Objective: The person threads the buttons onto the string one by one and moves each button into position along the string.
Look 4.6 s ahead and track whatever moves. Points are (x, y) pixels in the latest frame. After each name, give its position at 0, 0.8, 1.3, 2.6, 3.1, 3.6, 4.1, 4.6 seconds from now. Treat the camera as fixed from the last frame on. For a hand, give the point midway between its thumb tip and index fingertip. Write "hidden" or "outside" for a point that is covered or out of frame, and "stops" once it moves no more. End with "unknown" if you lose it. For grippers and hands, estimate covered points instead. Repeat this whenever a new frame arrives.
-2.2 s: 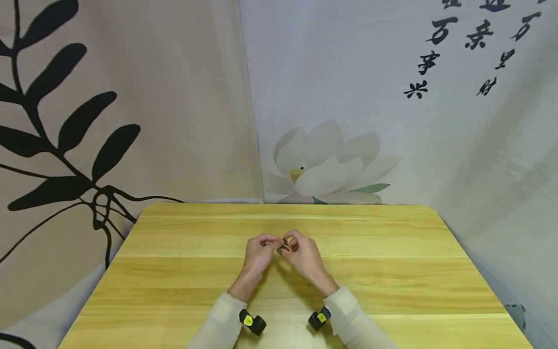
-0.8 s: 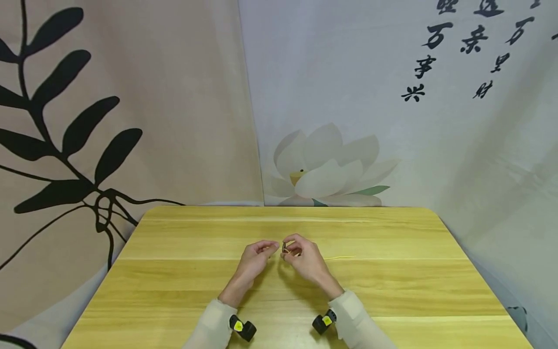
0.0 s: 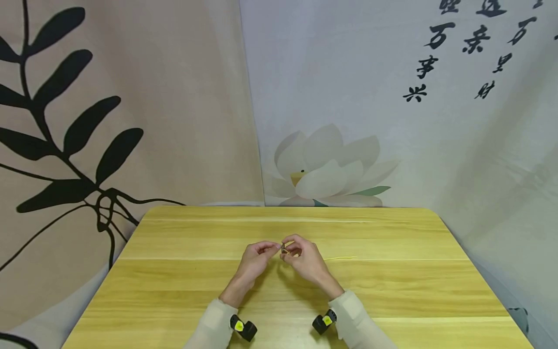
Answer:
dark round button: (282, 249) (283, 249) (284, 249) (290, 250) (292, 252) (294, 254) (296, 256) (297, 258)
right hand: (276, 250) (276, 249) (277, 249) (283, 251) (286, 253) (288, 255) (290, 257) (292, 258)

